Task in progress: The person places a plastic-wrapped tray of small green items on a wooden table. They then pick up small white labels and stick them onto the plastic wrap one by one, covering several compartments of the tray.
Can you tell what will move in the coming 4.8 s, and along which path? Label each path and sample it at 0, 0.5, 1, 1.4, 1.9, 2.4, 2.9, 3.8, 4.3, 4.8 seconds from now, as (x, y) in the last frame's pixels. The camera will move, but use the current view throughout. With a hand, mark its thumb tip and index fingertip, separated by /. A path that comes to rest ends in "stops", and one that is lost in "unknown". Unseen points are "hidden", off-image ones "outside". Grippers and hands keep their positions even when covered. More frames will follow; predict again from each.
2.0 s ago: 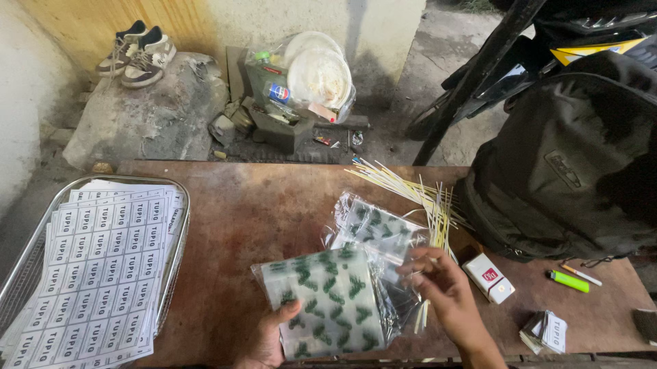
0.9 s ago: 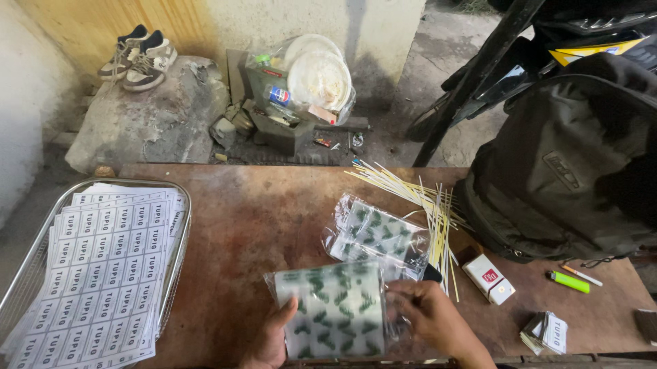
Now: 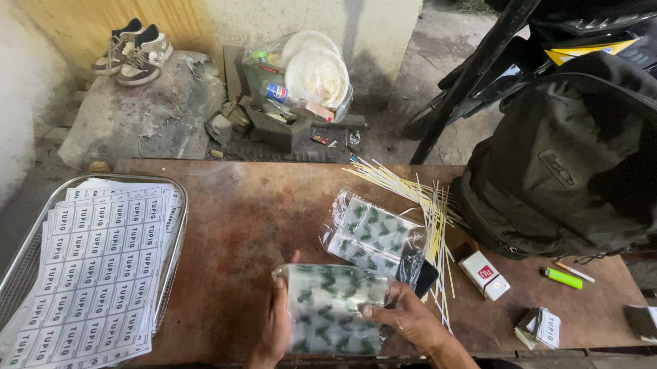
stack of long leaf-print plastic bags: (337, 310) (375, 272) (378, 266) (332, 309) (324, 313) (322, 313) (328, 311) (324, 306) (315, 319) (333, 307)
clear plastic wrapper: (331, 307) (248, 273) (218, 265) stops
left hand: (276, 279)/(297, 254) (199, 270)/(213, 270) (324, 308)/(292, 269) (304, 297)/(331, 288) (284, 290)/(318, 275) (288, 290)/(315, 265) (292, 288)/(316, 267) (273, 281)/(300, 265) (261, 286)/(289, 263) (268, 294)/(299, 269)
right hand: (366, 311)/(364, 291) (406, 275)/(396, 270) (410, 283)/(401, 271) (389, 334)/(353, 311) outside/(340, 308) (365, 363)/(346, 305) (373, 360)/(351, 297) (347, 346)/(349, 309) (345, 349)/(344, 309) (356, 313)/(350, 308)

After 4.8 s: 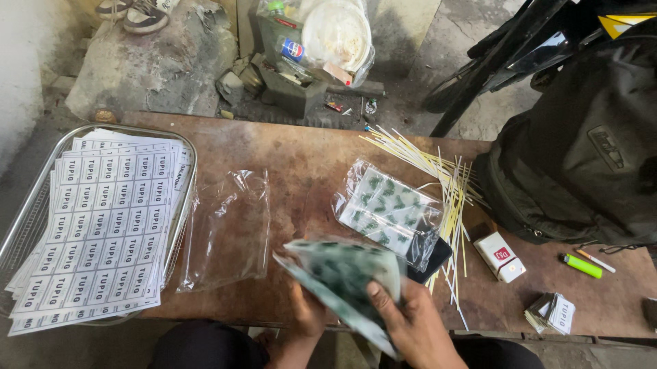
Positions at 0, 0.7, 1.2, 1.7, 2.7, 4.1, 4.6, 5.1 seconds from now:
stack of long leaf-print plastic bags: (344, 282) (442, 265) (512, 294) (527, 291) (471, 285) (330, 247) (345, 250) (355, 252)
wrapped square pack of leaf-print bags: (388, 211) (388, 211) (388, 211) (388, 200) (97, 223) stops
left hand: (277, 264)/(309, 241) (339, 277)/(366, 267) (395, 211)/(392, 195) (381, 185)/(385, 170) (352, 284)/(346, 253) (307, 199)/(314, 204) (318, 208)/(300, 192) (311, 205)/(318, 200)
right hand: (369, 289)/(361, 283) (510, 263)/(495, 268) (577, 303)/(548, 283) (557, 295)/(531, 273) (506, 306)/(489, 284) (353, 308)/(354, 300) (362, 304)/(356, 308) (378, 319)/(375, 309)

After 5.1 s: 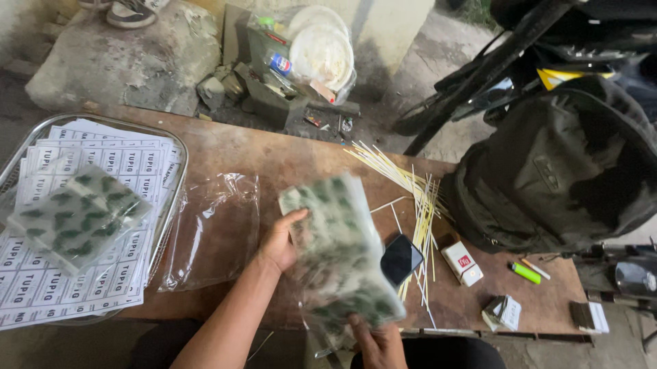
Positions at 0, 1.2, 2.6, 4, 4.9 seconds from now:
stack of long leaf-print plastic bags: (341, 256) (321, 265) (321, 261) (311, 252) (325, 255)
left hand: (304, 210)/(310, 206) (296, 247)/(269, 226) (304, 313)/(309, 313) (294, 293)/(295, 287) (305, 293)/(320, 288)
right hand: (358, 320)/(354, 312) (353, 270)/(359, 247) (353, 329)/(351, 315) (354, 290)/(344, 292) (357, 286)/(353, 280)

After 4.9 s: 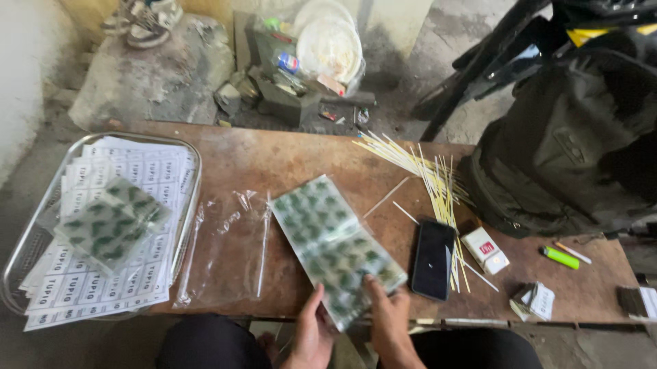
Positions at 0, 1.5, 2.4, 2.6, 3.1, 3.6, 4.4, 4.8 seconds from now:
stack of long leaf-print plastic bags: (337, 246) (346, 269) (355, 236) (343, 249) (351, 250) (365, 243) (368, 243) (375, 237)
left hand: (317, 284)/(333, 279) (374, 359)/(371, 358) (375, 367)/(373, 362) (363, 362)/(363, 357) (315, 241)/(312, 238) (334, 232)/(323, 218) (339, 235)/(327, 220) (357, 286)/(346, 270)
right hand: (369, 276)/(366, 270) (370, 317)/(372, 301) (387, 284)/(373, 282) (384, 297)/(369, 301) (379, 223)/(382, 213) (390, 216)/(389, 202) (391, 212)/(391, 200) (413, 215)/(429, 195)

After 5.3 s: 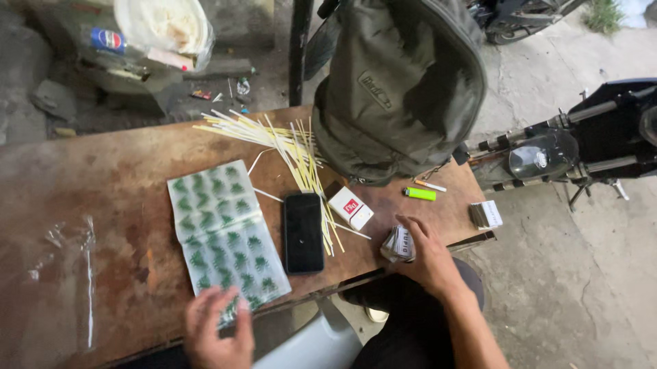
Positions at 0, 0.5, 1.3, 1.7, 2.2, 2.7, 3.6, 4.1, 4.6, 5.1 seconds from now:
small bunch of white labels: (399, 245) (420, 262) outside hidden hidden hidden outside outside (65, 347) (80, 329)
single white TUPIG sticker: hidden hidden hidden hidden (199, 291) (227, 293) (214, 258) (213, 249) (224, 274) (215, 266)
yellow sticker backing paper: hidden hidden hidden hidden hidden hidden hidden (257, 229) (261, 179) (261, 179)
left hand: (244, 303)/(233, 292) (308, 305)/(308, 291) (269, 288)/(274, 272) (206, 278)/(215, 270) (221, 289)/(228, 283) (242, 293)/(246, 291) (224, 270)/(219, 261) (201, 256)/(203, 253) (225, 269)/(221, 269) (216, 266)/(209, 272)
right hand: (393, 266)/(400, 215) (398, 259)/(410, 227) (277, 319)/(250, 278) (231, 296)/(235, 289) (244, 289)/(239, 288) (260, 282)/(259, 282) (246, 263)/(251, 269) (280, 228)/(278, 236) (233, 275)/(236, 267) (236, 255)/(244, 252)

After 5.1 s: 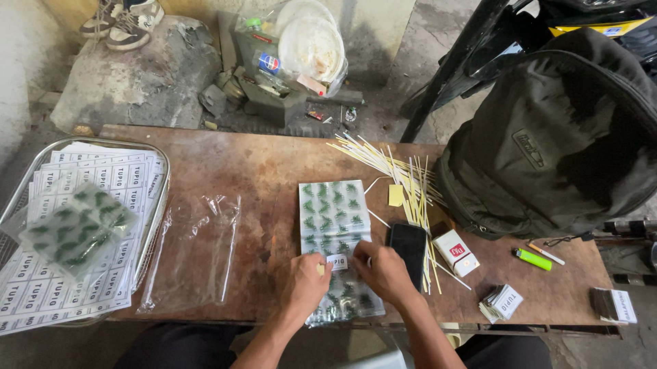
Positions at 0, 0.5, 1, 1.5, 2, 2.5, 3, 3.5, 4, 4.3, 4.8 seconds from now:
black smartphone: (407, 254) (407, 254) (407, 254) (407, 254) (407, 258) (449, 272) (558, 296) (551, 290) stops
small bunch of white labels: (319, 269) (314, 265) (320, 269) (305, 269) (306, 255) (318, 261) (328, 276) (329, 266) (333, 274) stops
single white TUPIG sticker: (337, 262) (336, 260) (335, 265) (343, 262) (335, 224) stops
left hand: (333, 264)/(324, 267) (331, 262)/(323, 264) (332, 264)/(325, 267) (316, 274)/(311, 270) (318, 248)/(316, 244) (336, 261)/(339, 254) (337, 272)/(342, 259) (340, 267)/(340, 262) (345, 271)/(344, 270) stops
right hand: (351, 259)/(357, 259) (344, 260)/(349, 256) (345, 259)/(351, 256) (354, 255)/(368, 247) (381, 278)/(402, 254) (463, 314)/(494, 278) (533, 303)/(590, 301) (464, 289)/(471, 276) (517, 304)/(537, 303) (502, 301)/(516, 299) (410, 291)/(404, 286)

